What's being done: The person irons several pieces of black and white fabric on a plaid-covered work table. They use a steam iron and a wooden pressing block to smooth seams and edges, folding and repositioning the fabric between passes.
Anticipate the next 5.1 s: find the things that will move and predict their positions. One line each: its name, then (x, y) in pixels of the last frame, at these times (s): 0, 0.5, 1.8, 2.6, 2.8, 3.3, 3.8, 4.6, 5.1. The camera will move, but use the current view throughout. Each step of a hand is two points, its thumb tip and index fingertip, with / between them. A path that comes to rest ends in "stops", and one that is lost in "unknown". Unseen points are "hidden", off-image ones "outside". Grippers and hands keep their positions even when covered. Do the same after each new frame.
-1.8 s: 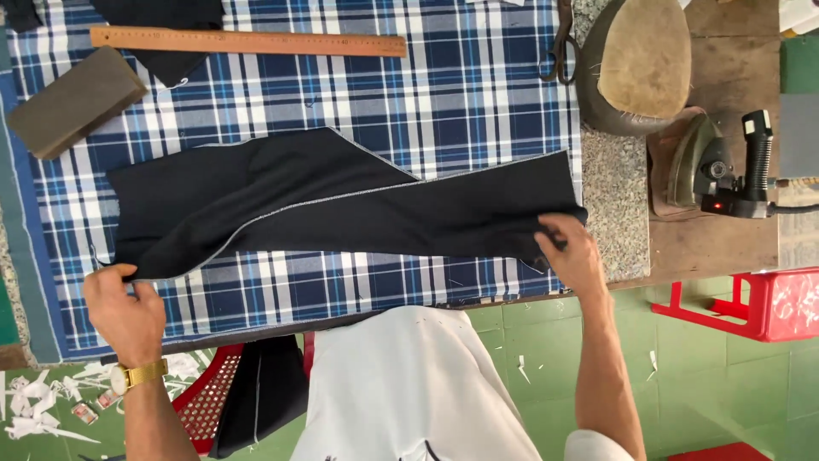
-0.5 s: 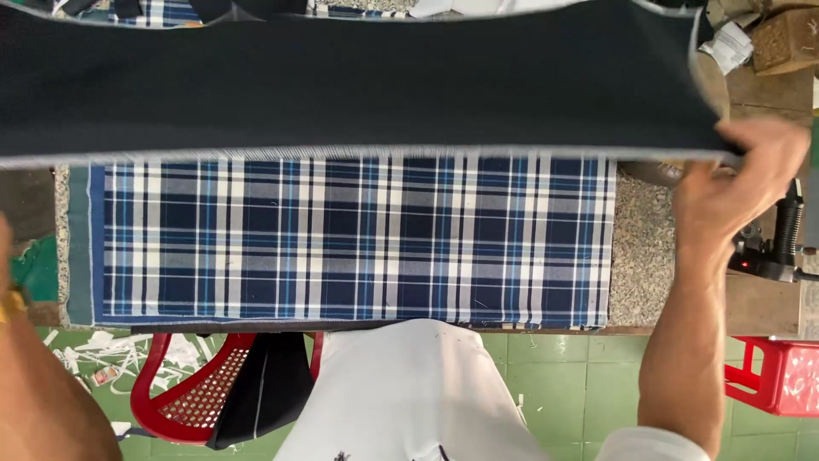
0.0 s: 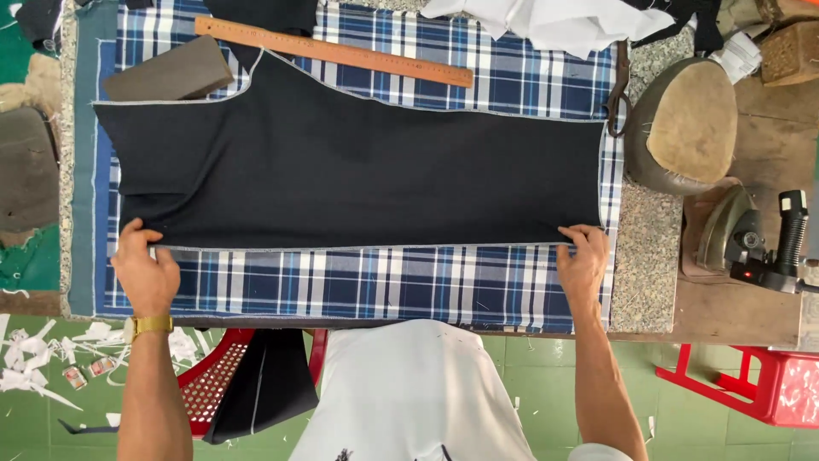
black trouser panel with white stitched edges: (346, 173) (348, 194) (344, 186) (358, 181) (358, 181) (358, 181) (358, 181) (343, 192) (319, 204)
left hand: (156, 252)/(158, 237) (155, 273)/(160, 259) (319, 68)/(304, 36) (416, 191)/(408, 161) (418, 202)/(407, 171) (418, 203)/(405, 171) (412, 202)/(400, 168) (198, 183)/(167, 161) (179, 199)/(144, 176)
right hand: (568, 242)/(561, 229) (550, 277)/(558, 266) (534, 256)/(567, 238) (536, 256)/(567, 240) (563, 245)/(596, 229) (604, 194)/(633, 176) (550, 232)/(572, 208) (534, 223)/(568, 212) (497, 250)/(527, 236)

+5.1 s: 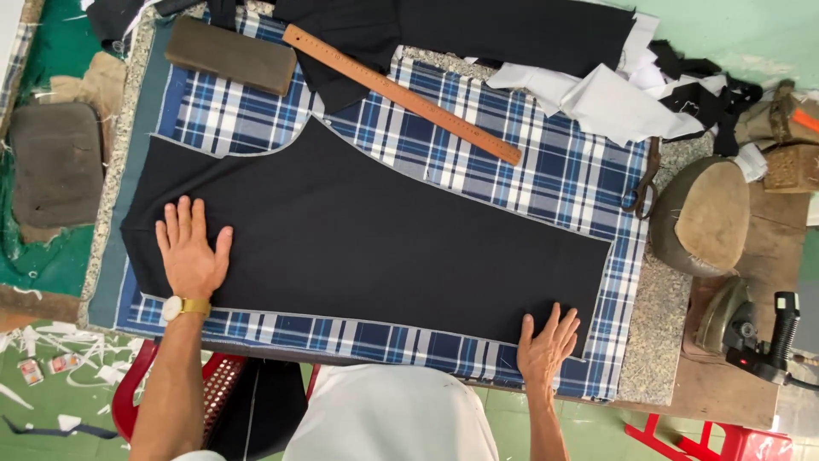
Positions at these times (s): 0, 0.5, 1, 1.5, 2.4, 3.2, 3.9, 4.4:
steam iron with black handle: (745, 329) (745, 329) (745, 329) (745, 329) (749, 342) (504, 323) (327, 145) (407, 210)
left hand: (232, 228)/(200, 200) (337, 198)/(318, 163) (369, 213)/(351, 176) (464, 287)/(459, 253) (457, 286)/(452, 251) (338, 287)/(316, 263) (296, 285)/(276, 265) (300, 285)/(282, 265)
right hand: (528, 316)/(557, 305) (477, 273)/(499, 249) (621, 350)/(649, 345) (702, 349)/(733, 344) (771, 323)/(782, 330) (475, 319)/(496, 297) (276, 105)/(308, 101) (373, 186)/(397, 191)

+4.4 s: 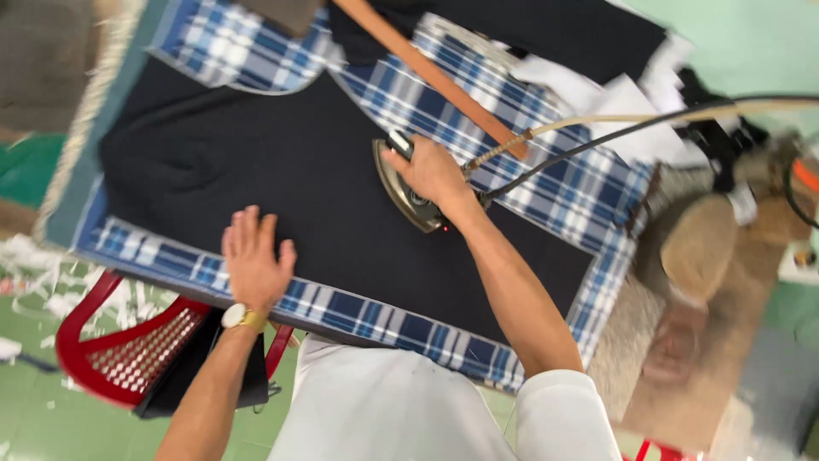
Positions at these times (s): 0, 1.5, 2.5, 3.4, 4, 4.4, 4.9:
steam iron with black handle: (412, 183) (359, 253) (583, 356) (381, 223) (591, 303) (568, 316) (354, 256)
left hand: (288, 241)/(272, 216) (221, 234)/(210, 218) (234, 234)/(220, 222) (231, 239)/(219, 225) (233, 237)/(221, 223) (225, 237)/(214, 222) (218, 235)/(204, 221)
right hand: (384, 151)/(406, 161) (293, 257)/(315, 237) (603, 325)/(601, 343) (333, 210)/(356, 208) (611, 266)/(609, 283) (570, 289)/(594, 283) (303, 272)/(320, 249)

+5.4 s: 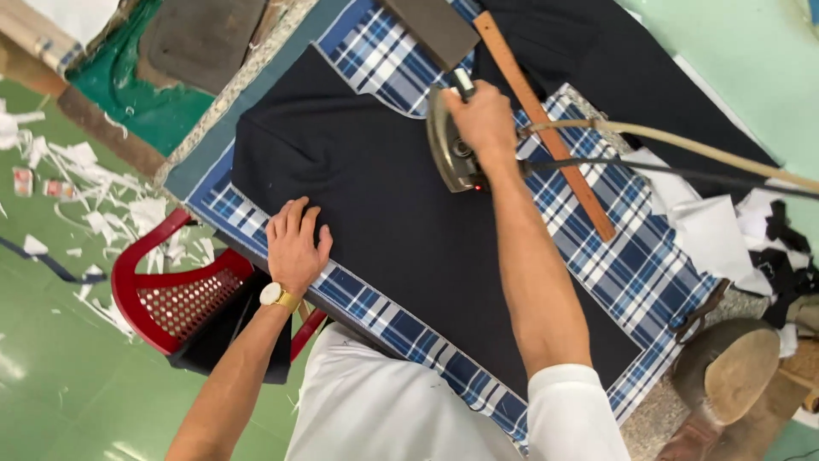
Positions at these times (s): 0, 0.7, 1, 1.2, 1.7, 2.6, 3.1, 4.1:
steam iron with black handle: (458, 143) (417, 241) (427, 321) (465, 341) (568, 415) (554, 393) (556, 311) outside
dark wooden pressing block: (431, 26) (431, 26) (431, 26) (431, 26) (431, 26) (409, 26) (398, 27) (576, 335)
left hand: (326, 225)/(317, 210) (305, 227)/(314, 219) (310, 206)/(312, 198) (353, 175)/(355, 157) (393, 60)/(425, 0) unknown
right hand: (444, 94)/(464, 101) (359, 236)/(371, 223) (377, 326)/(387, 311) (424, 344)/(433, 331) (582, 399)/(596, 413) (528, 366)/(534, 369) (533, 267)/(542, 278) (663, 433)/(652, 442)

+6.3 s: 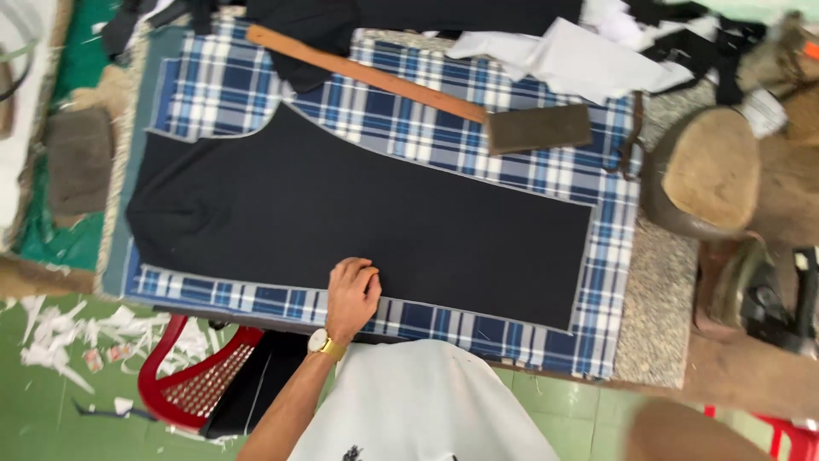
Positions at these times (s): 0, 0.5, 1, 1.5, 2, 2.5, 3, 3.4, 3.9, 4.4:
black trouser panel with white stitched edges: (352, 220) (352, 220) (352, 220) (356, 237) (369, 231) (376, 264) (322, 253) (328, 226) (322, 200) (332, 207)
left hand: (374, 274)/(376, 273) (359, 273)/(360, 273) (299, 220)/(301, 218) (331, 188)/(336, 200) (423, 272)/(436, 267) (262, 254)/(291, 223) (99, 231)/(112, 197) (208, 150)/(185, 147) (356, 240)/(339, 213) (352, 193)/(331, 168)

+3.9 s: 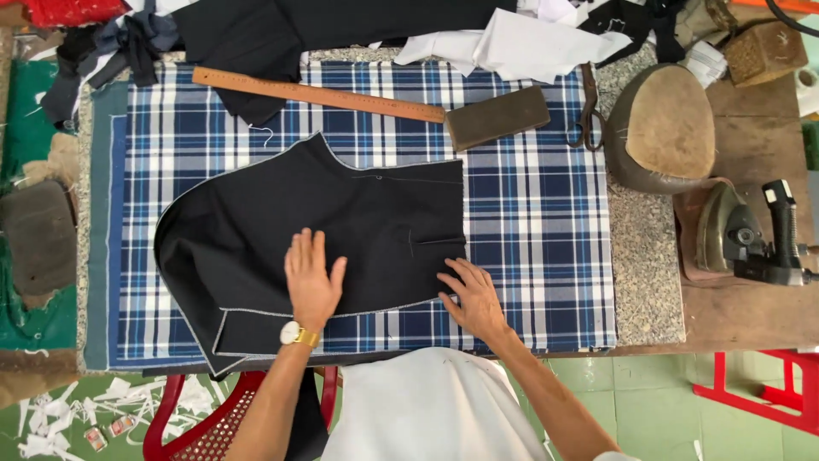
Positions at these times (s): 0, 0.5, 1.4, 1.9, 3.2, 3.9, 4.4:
steam iron with black handle: (745, 236) (745, 236) (745, 236) (745, 236) (746, 282) (528, 217) (534, 240)
left hand: (343, 257)/(320, 233) (329, 211)/(303, 190) (414, 270)/(394, 224) (415, 281)/(393, 237) (405, 285)/(375, 252) (403, 284)/(374, 251) (414, 271)/(393, 239)
right hand: (441, 293)/(437, 276) (446, 233)/(450, 211) (450, 273)/(458, 219) (518, 234)/(533, 205) (749, 249)/(764, 262) (511, 190)/(530, 194) (508, 222)/(529, 219)

